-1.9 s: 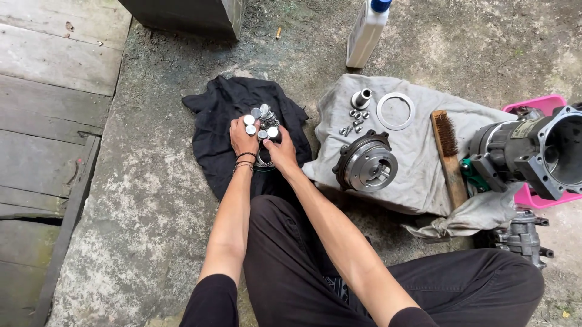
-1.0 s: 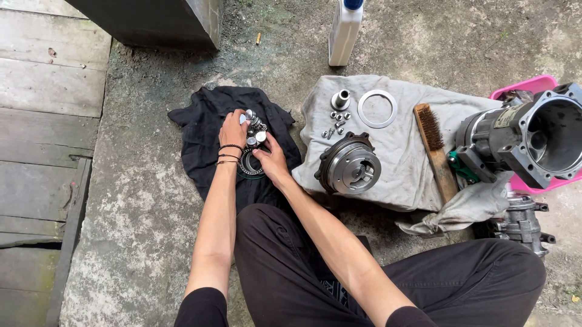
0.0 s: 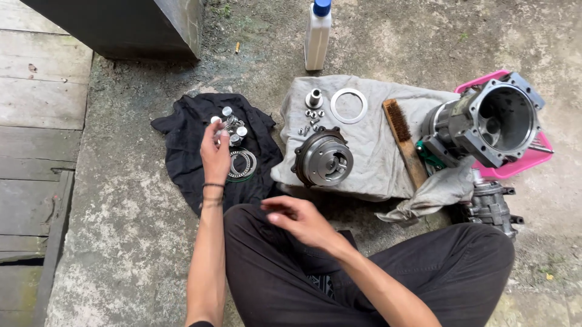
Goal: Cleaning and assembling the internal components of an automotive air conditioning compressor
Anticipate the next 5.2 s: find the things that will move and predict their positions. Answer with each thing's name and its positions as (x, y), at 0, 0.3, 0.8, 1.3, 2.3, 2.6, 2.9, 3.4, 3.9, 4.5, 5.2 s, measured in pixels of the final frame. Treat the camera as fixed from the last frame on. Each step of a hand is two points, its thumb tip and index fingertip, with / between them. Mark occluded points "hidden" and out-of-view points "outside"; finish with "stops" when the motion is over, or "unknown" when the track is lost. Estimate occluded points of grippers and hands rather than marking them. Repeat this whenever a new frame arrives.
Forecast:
round compressor cover with shaft: (323, 158) (323, 158) (323, 158) (323, 158) (281, 149) (283, 159) (297, 166) (326, 177) (351, 189) (384, 194) (392, 204)
left hand: (226, 134)/(220, 120) (309, 177)/(300, 157) (323, 173)/(305, 154) (309, 182)/(295, 163) (271, 172)/(268, 160) (261, 178)/(268, 174) (275, 193)/(279, 185) (299, 204)/(304, 197) (318, 216)/(324, 201) (368, 245)/(362, 207) (419, 258)/(400, 206)
right hand: (270, 219)/(264, 203) (346, 205)/(343, 191) (385, 224)/(382, 210) (388, 218)/(387, 202) (269, 182)/(301, 140) (293, 169)/(309, 154) (294, 179)/(317, 141) (325, 196)/(352, 152) (355, 205)/(383, 166) (409, 199)/(362, 164) (398, 219)/(364, 201)

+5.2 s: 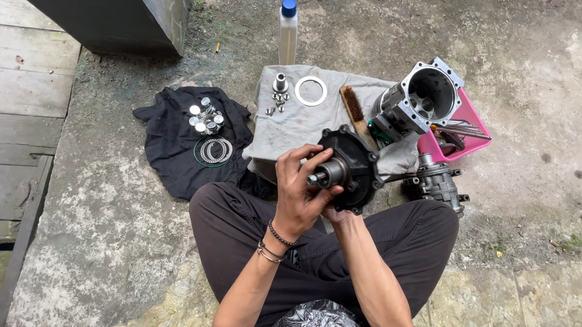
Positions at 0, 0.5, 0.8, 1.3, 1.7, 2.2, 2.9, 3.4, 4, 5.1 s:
round compressor cover with shaft: (343, 171) (319, 175) (332, 180) (347, 186) (354, 178) (357, 180) (378, 204) (394, 230) (366, 173) (315, 130)
left hand: (347, 190)/(332, 148) (324, 189)/(307, 159) (340, 192)/(322, 165) (366, 203)/(345, 171) (352, 185)/(347, 163) (338, 179)/(340, 172) (353, 214)/(338, 210) (364, 245)/(350, 236) (348, 188)/(322, 131) (305, 128)/(299, 114)
right hand: (348, 183)/(322, 173) (361, 154)/(325, 154) (367, 157)/(329, 160) (398, 183)/(345, 166) (387, 176)/(356, 154) (363, 188)/(349, 164) (378, 229)/(389, 163) (427, 278)/(420, 215) (352, 185)/(396, 201) (339, 113)/(319, 123)

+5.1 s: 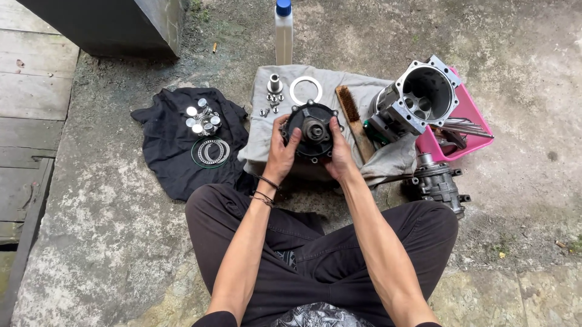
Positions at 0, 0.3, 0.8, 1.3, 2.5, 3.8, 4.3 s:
round compressor cover with shaft: (311, 132) (291, 136) (293, 137) (296, 140) (300, 133) (305, 137) (300, 136)
wooden wire brush: (354, 124) (354, 124) (351, 126) (327, 134) (334, 149) (334, 132) (335, 136)
left hand: (300, 130)/(294, 116) (266, 119)/(277, 120) (270, 118)/(280, 123) (274, 117)/(283, 123) (279, 110)/(285, 118) (282, 113)/(288, 123) (275, 115)/(283, 125)
right hand: (335, 115)/(315, 124) (312, 131)/(305, 137) (354, 152)/(368, 139) (334, 153)/(349, 130) (341, 173)/(349, 152) (339, 157)/(346, 138) (342, 162)/(349, 143)

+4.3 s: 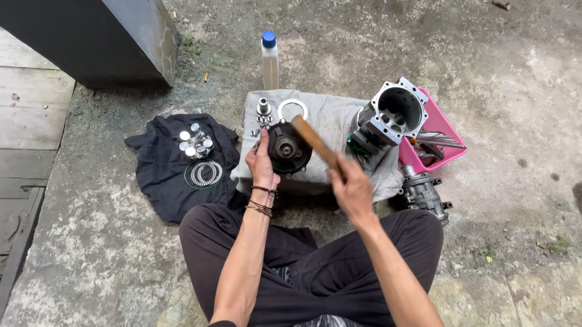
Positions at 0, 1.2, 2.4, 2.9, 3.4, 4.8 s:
round compressor cover with shaft: (286, 149) (141, 159) (159, 153) (167, 150) (153, 158) (153, 158)
wooden wire brush: (318, 147) (334, 144) (333, 144) (333, 142) (327, 150) (327, 150)
left hand: (262, 131)/(270, 140) (111, 146)/(118, 152) (174, 149)/(166, 146) (179, 154)/(167, 141) (187, 133)/(181, 122) (270, 159)/(270, 149)
right hand: (327, 172)/(332, 154) (319, 182)/(340, 157) (316, 182)/(337, 157) (316, 180)/(336, 156) (300, 139)/(297, 126) (300, 108)/(303, 104)

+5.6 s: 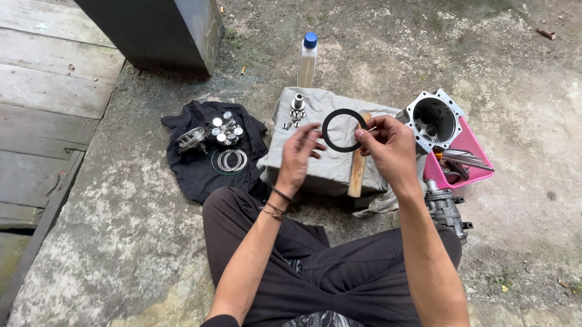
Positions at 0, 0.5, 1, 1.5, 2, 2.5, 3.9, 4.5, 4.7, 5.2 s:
flat metal ring washer: (345, 130) (314, 146) (215, 146) (213, 165) stops
left hand: (314, 132)/(319, 125) (304, 147)/(302, 156) (206, 154)/(204, 154) (203, 172)/(200, 174) (233, 149)/(240, 147) (283, 132)/(276, 116) (300, 128)/(301, 124) (297, 123)/(300, 123) (300, 127)/(300, 125) (302, 124)/(302, 123)
right hand: (357, 131)/(366, 127) (328, 152)/(330, 160) (310, 159)/(312, 169) (314, 157)/(315, 169) (322, 163)/(325, 167) (317, 156)/(321, 153) (312, 153)/(321, 151) stops

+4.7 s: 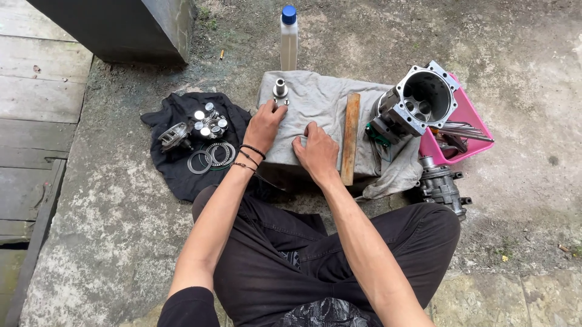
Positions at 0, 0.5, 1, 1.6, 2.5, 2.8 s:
bunch of small metal piston shoes: (278, 110) (279, 111) hidden hidden (214, 153) hidden
left hand: (283, 113)/(283, 111) (284, 110)/(283, 110) (258, 103)/(259, 98) (212, 147)/(210, 144) (210, 153)/(215, 148) (209, 134)/(208, 143)

